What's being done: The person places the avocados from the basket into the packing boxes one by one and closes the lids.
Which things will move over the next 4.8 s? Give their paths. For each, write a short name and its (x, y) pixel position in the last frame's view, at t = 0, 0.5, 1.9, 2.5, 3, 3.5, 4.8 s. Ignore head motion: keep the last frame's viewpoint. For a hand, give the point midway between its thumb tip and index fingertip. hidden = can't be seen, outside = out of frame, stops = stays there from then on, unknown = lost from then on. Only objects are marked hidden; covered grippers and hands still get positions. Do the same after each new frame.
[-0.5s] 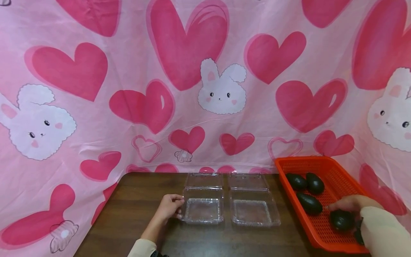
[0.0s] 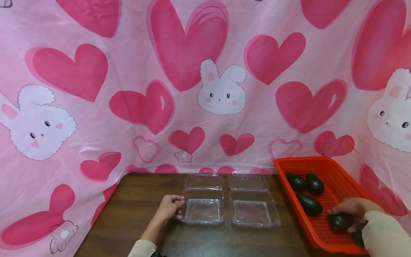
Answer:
dark green avocado: (340, 218) (339, 216) hidden (317, 183) (306, 179) (290, 179) (250, 186)

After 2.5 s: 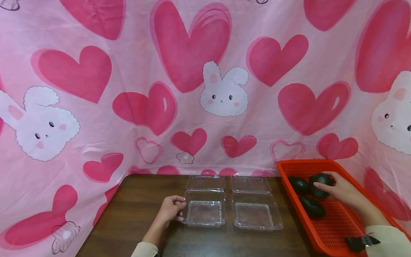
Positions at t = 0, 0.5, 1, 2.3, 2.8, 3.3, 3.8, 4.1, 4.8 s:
dark green avocado: (320, 186) (309, 181) (293, 182) (252, 188) (239, 192) (228, 195) (217, 197) (211, 200) (201, 204)
right hand: (322, 180) (309, 176) (292, 176) (249, 185) (236, 188) (224, 191) (213, 193) (207, 197) (199, 201)

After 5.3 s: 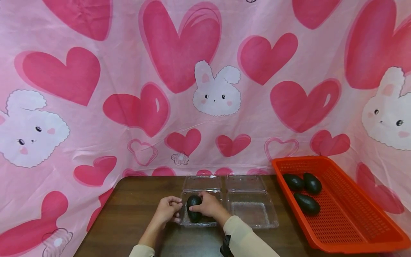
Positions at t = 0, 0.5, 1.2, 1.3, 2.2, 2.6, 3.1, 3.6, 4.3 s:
right hand: (193, 206) (192, 207) (194, 204) (195, 203) (206, 196) (217, 192) (237, 187) (254, 180) (279, 170)

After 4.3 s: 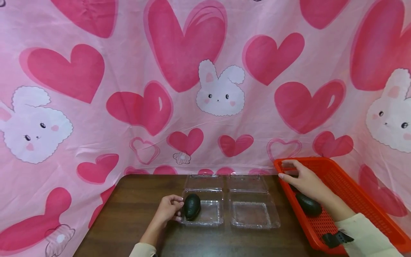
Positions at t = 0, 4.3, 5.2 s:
dark green avocado: (310, 206) hidden (303, 183)

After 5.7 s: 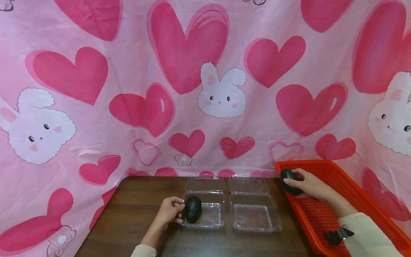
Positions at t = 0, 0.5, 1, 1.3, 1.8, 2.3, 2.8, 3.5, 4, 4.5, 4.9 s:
dark green avocado: (291, 182) (275, 186) (258, 188) (246, 191) (233, 194) (223, 197) (214, 201) (210, 208) stops
right hand: (290, 180) (274, 184) (256, 187) (244, 189) (231, 193) (221, 195) (213, 199) (207, 205) (207, 205) (209, 198) (216, 187)

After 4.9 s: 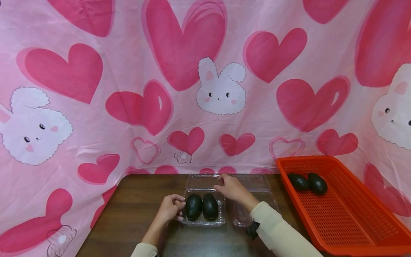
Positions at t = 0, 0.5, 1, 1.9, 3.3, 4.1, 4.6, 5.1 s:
clear plastic clamshell box: (205, 201) (205, 201) (205, 201) (205, 199) (204, 196) (203, 202) (202, 206) (203, 209)
right hand: (216, 185) (221, 182) (220, 181) (223, 176) (219, 168) (220, 184) (220, 195) (220, 208)

